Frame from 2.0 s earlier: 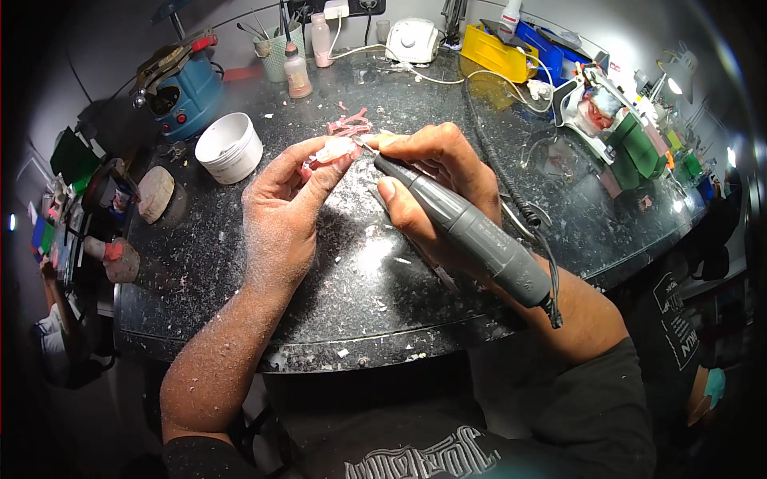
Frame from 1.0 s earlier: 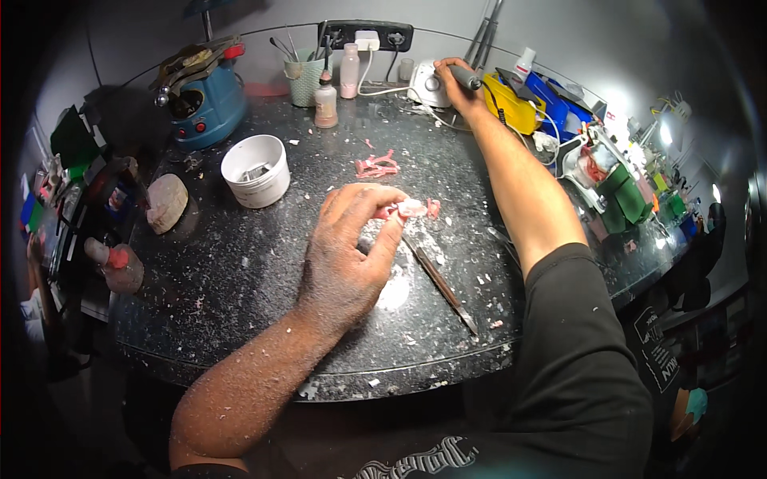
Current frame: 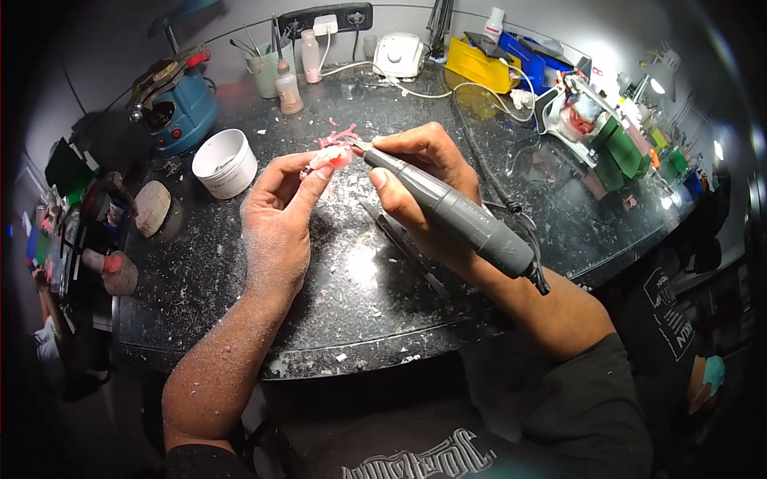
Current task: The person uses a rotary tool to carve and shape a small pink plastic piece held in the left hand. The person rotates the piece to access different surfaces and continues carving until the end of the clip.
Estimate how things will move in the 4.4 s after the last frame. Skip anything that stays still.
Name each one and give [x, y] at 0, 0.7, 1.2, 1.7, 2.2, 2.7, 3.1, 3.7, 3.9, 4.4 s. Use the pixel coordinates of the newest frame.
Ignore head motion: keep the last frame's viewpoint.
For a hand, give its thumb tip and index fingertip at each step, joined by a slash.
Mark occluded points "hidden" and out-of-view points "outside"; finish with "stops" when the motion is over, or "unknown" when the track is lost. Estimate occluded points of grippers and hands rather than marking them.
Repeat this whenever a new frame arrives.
gray rotary tool: [453, 212] [439, 226] [434, 229] [429, 237] [427, 239] [428, 235] [426, 236] [431, 234] [431, 236] [425, 239]
left hand: [325, 170]/[327, 157] [336, 184]/[329, 162] [339, 190]/[333, 169] [337, 188]/[330, 171] [335, 190]/[330, 174] [335, 188]/[332, 175] [333, 187]/[332, 177] [337, 186]/[333, 165] [333, 188]/[329, 165] [333, 192]/[330, 167]
right hand: [373, 176]/[383, 148] [366, 195]/[369, 161] [360, 200]/[363, 164] [356, 211]/[358, 175] [355, 213]/[354, 174] [354, 211]/[354, 173] [350, 213]/[354, 171] [359, 206]/[364, 167] [357, 211]/[357, 173] [353, 217]/[350, 175]

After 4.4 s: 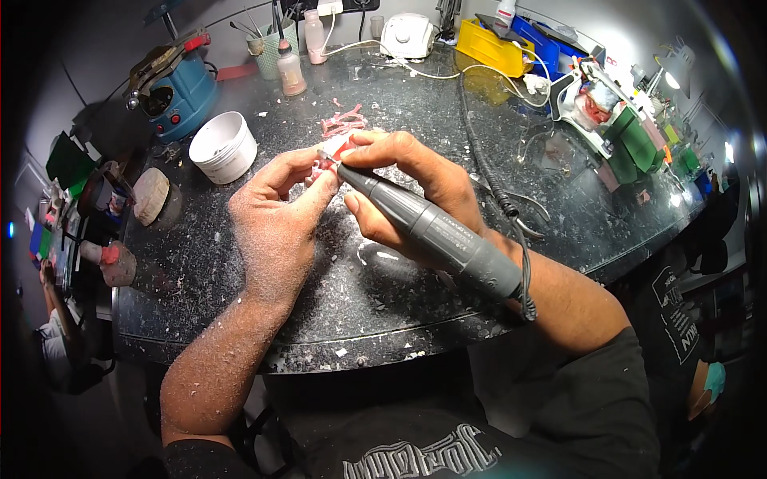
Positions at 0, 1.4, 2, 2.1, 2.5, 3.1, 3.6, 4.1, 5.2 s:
gray rotary tool: [431, 229] [436, 226] [434, 228] [432, 226] [434, 223] [436, 224] [445, 218] [444, 220] [451, 216]
right hand: [353, 204]/[350, 159] [357, 205]/[353, 162] [354, 206]/[349, 162] [352, 206]/[349, 165] [353, 199]/[353, 157] [355, 195]/[357, 151] [365, 185]/[368, 142] [364, 190]/[363, 149] [374, 183]/[369, 146]

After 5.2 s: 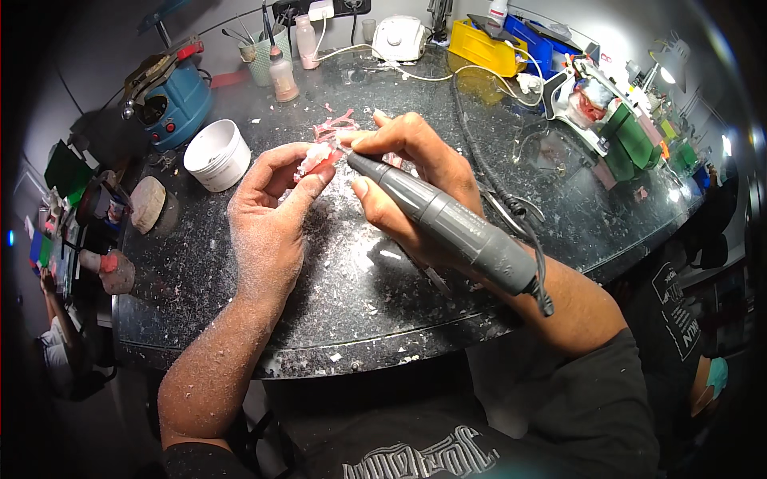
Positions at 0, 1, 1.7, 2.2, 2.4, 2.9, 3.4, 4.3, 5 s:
gray rotary tool: [441, 220] [446, 215] [442, 220] [430, 229] [428, 233] stops
right hand: [363, 189]/[356, 152] [359, 193]/[363, 152] [361, 192]/[358, 152] [353, 199]/[351, 158] [352, 199]/[351, 158] [345, 213]/[340, 169] stops

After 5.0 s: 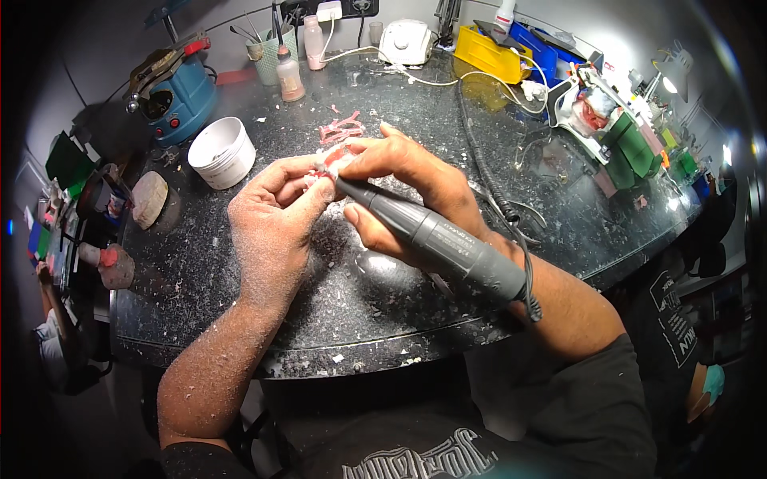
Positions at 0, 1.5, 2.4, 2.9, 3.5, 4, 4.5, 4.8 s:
pink denture piece: [332, 163] [350, 150] [342, 144] [332, 141] [340, 133] [365, 146] [385, 180] [327, 160]
gray rotary tool: [433, 236] [460, 190] [464, 181] [452, 212] [450, 211] [474, 174] [457, 182] [455, 182]
left hand: [332, 180]/[326, 162] [328, 149]/[345, 133] [313, 153]/[313, 130] [312, 158]/[310, 143] [331, 176]/[312, 152] [347, 184]/[338, 159] [370, 187]/[364, 163] [326, 169]/[316, 142]
right hand: [353, 211]/[350, 171] [400, 155]/[396, 125] [385, 143]/[387, 115] [368, 180]/[370, 138] [361, 179]/[369, 135] [376, 157]/[378, 120] [384, 155]/[379, 138] [376, 152]/[379, 121]

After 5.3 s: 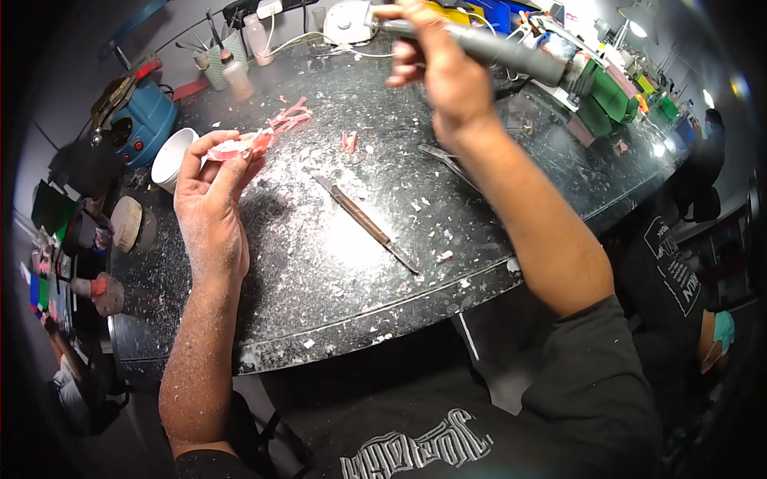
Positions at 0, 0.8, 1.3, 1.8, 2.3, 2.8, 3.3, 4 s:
pink denture piece: [240, 146] [264, 146] [250, 136] [255, 139] [249, 131] [249, 143] [249, 146] [230, 142]
gray rotary tool: [494, 50] [425, 74] [419, 80] stops
metal cutting pliers: [449, 164] [449, 164] [461, 162] [468, 158] [305, 164] [299, 186] [298, 189] [292, 181]
left hand: [238, 155]/[232, 135] [256, 150]/[244, 131] [242, 142]/[251, 115] [245, 142]/[254, 127] [235, 139]/[239, 120] [242, 143]/[245, 122] [240, 152]/[242, 125] [219, 143]/[227, 128]
right hand: [402, 9]/[369, 26] [421, 95]/[450, 93] [469, 173]/[486, 159] [479, 171]/[491, 156] [318, 100]/[309, 144] [299, 144]/[295, 191] [286, 150]/[308, 189] [276, 156]/[280, 180]

